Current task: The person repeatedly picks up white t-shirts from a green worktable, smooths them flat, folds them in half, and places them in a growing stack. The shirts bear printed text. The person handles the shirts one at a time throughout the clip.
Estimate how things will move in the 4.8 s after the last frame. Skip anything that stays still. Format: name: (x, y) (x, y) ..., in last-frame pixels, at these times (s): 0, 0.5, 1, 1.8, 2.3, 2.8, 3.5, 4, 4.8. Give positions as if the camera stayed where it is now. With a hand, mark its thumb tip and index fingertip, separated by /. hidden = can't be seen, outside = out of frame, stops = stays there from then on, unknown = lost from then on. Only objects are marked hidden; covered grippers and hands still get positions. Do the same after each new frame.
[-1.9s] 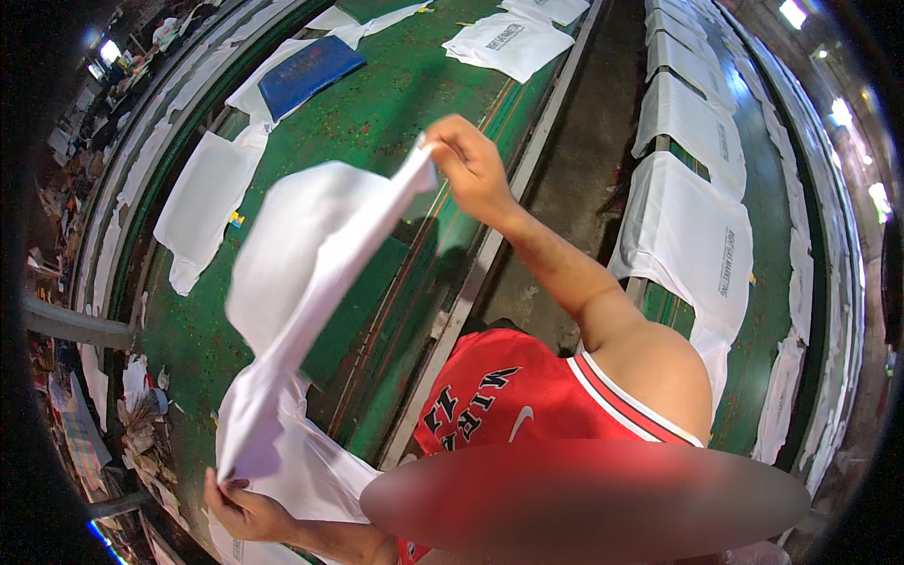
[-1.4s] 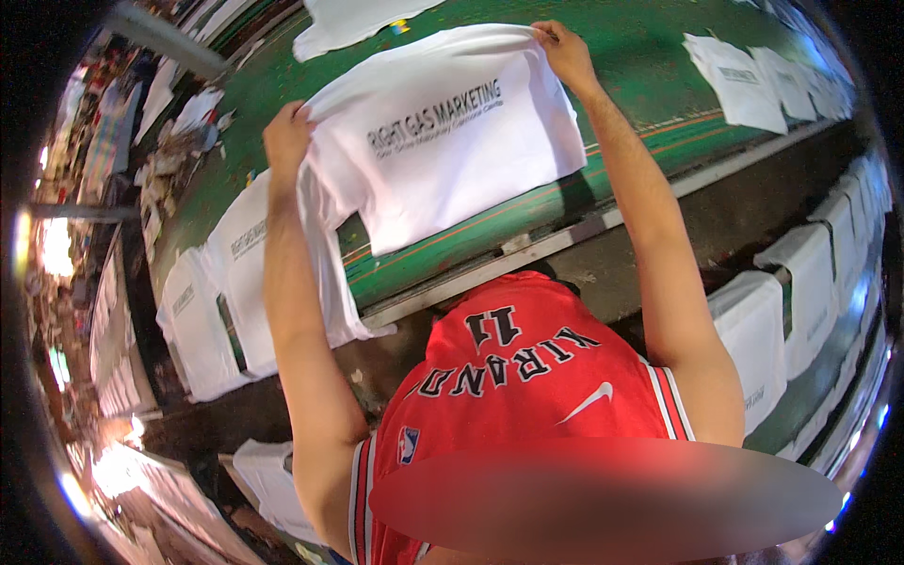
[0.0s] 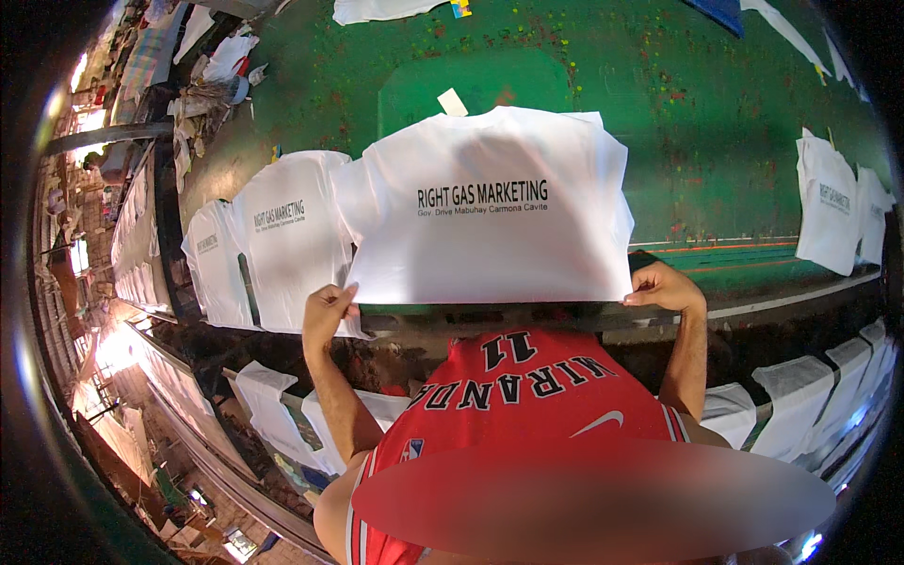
white printed t-shirt: (487, 212) (495, 230) (492, 225) (493, 221) (488, 221) (478, 232) (454, 234) stops
white printed t-shirt: (292, 240) (292, 240) (292, 240) (292, 240) (292, 240) (292, 240) (292, 240) (309, 250) (308, 248)
green flat board: (473, 88) (473, 88) (473, 88) (458, 95) outside outside stops
left hand: (352, 288)/(351, 301) (399, 303)/(382, 303) (412, 302)/(387, 299) (410, 302)/(386, 301) (415, 302)/(395, 306) (420, 295)/(403, 297) (305, 297)/(299, 298) (295, 316)/(281, 315) (347, 309)/(349, 301)
right hand: (628, 303)/(633, 302) (633, 140)/(628, 145) (533, 74)/(546, 78) (521, 44)/(524, 38) outside (502, 89)/(494, 88) (411, 281)/(412, 271) (377, 302)/(377, 288) (383, 298)/(385, 293)

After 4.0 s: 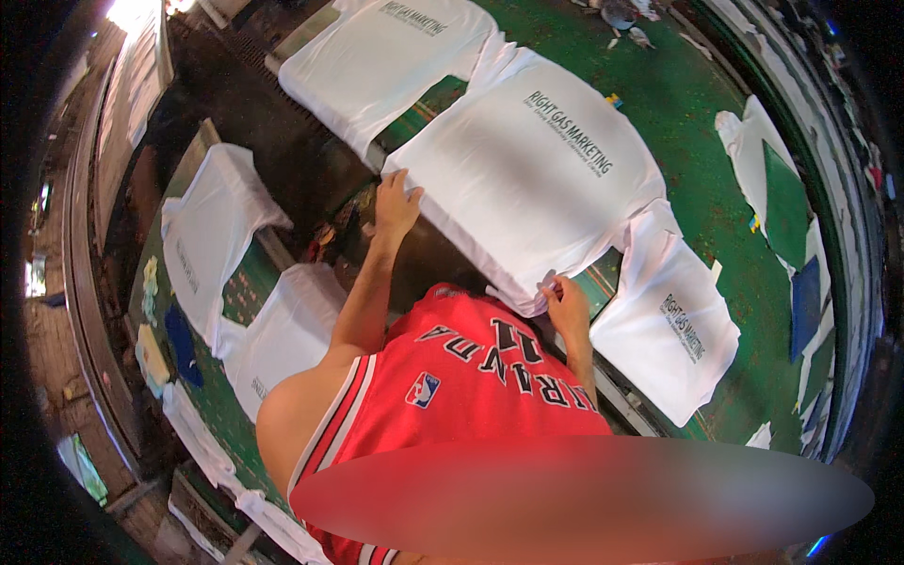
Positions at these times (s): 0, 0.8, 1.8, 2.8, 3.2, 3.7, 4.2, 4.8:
left hand: (419, 191)/(403, 170) (441, 236)/(447, 230) (451, 171)/(451, 149) (466, 161)/(467, 160) (463, 129)/(464, 124) (457, 158)/(459, 154) (500, 97)/(504, 96) (543, 69)/(542, 65)
right hand: (546, 290)/(555, 280) (554, 293)/(556, 290) (542, 265)/(569, 269) (587, 267)/(590, 268) (596, 269)/(600, 272) (557, 284)/(563, 287) (615, 221)/(619, 230) (648, 176)/(651, 179)

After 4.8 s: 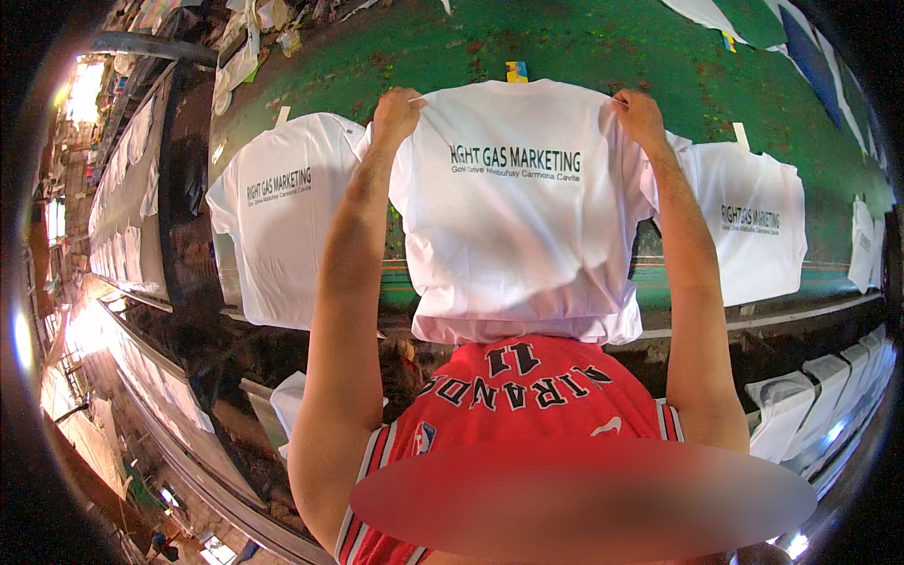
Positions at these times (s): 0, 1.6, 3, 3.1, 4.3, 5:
white printed t-shirt: (518, 209) outside (503, 183) (500, 182) (497, 261) (500, 247)
dark blue flat board: hidden (380, 312) (380, 312) (380, 312) (380, 312) (547, 99)

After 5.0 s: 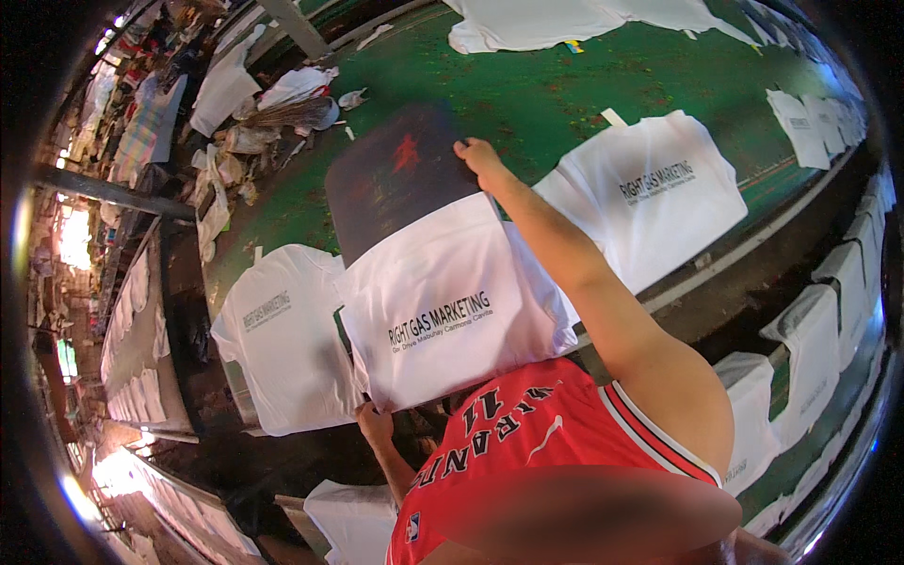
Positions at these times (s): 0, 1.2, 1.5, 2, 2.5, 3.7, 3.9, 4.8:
white printed t-shirt: (287, 339) (287, 339) (296, 357) (307, 341) (289, 354) (304, 336) (310, 334) (286, 332)
dark blue flat board: (403, 181) (536, 46) stops
left hand: (389, 403)/(376, 405) (332, 434)/(336, 434) (289, 408)/(283, 408) (284, 390)/(280, 388) (255, 395)/(253, 395) (258, 352)/(254, 350) (249, 334)/(244, 329) (172, 309)/(170, 305)
right hand: (454, 146)/(456, 149) (471, 253)/(468, 253) (376, 341)/(383, 333) (371, 340)/(375, 336) (361, 342)/(357, 340) (340, 335)/(343, 332) (339, 308)/(346, 303) (262, 226)/(267, 213)

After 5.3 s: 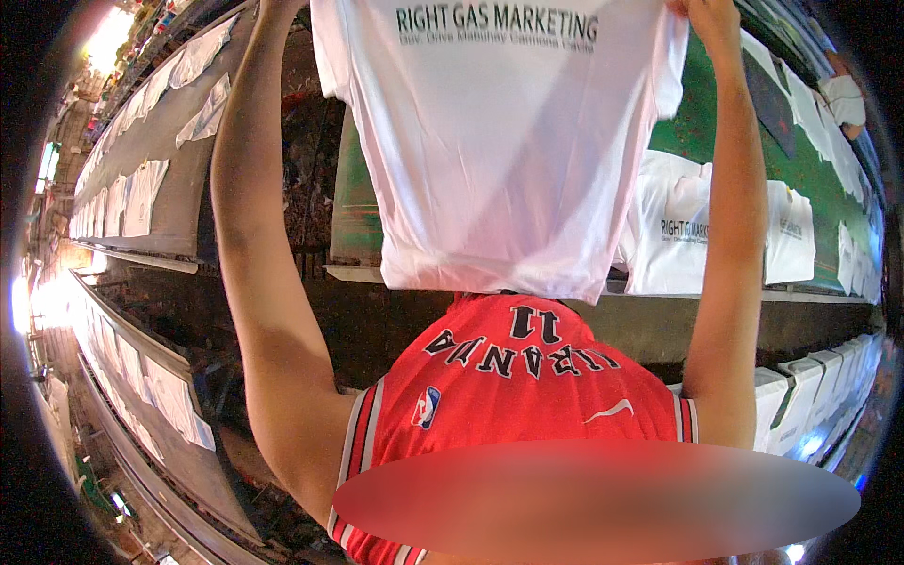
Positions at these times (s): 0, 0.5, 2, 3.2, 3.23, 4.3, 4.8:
white printed t-shirt: (494, 134) outside (514, 133) (544, 174) (542, 174) (586, 169) (812, 305)
green flat board: hidden (533, 213) (533, 213) (533, 213) (533, 213) (368, 88) (667, 136)
left hand: outside outside (399, 223)/(387, 225) (387, 199)/(393, 188) (383, 198)/(388, 188) (293, 213)/(300, 199) (593, 86)/(590, 88)

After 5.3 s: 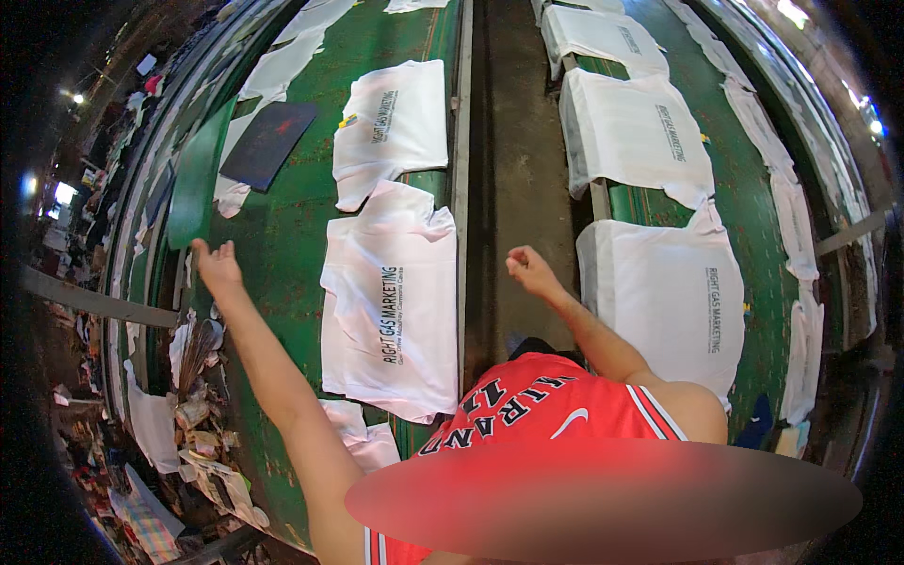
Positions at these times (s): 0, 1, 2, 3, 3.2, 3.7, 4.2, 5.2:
white printed t-shirt: hidden hidden (733, 452) (683, 534) (680, 543) (683, 524) (699, 531) (694, 526)
green flat board: (201, 172) (242, 187) (242, 187) hidden hidden hidden hidden hidden
left hand: (200, 245)/(210, 242) (433, 289)/(428, 281) (623, 243)/(625, 240) (626, 459)/(627, 455) (628, 486)/(635, 483) (650, 486)/(659, 485) (671, 481)/(678, 484) (721, 440)/(730, 435)
right hand: (508, 262)/(509, 256) (540, 295)/(540, 287) (611, 280)/(612, 280) (622, 519)/(624, 518) (617, 558)/(617, 564) (622, 549)/(619, 551) outside (705, 542)/(708, 541)

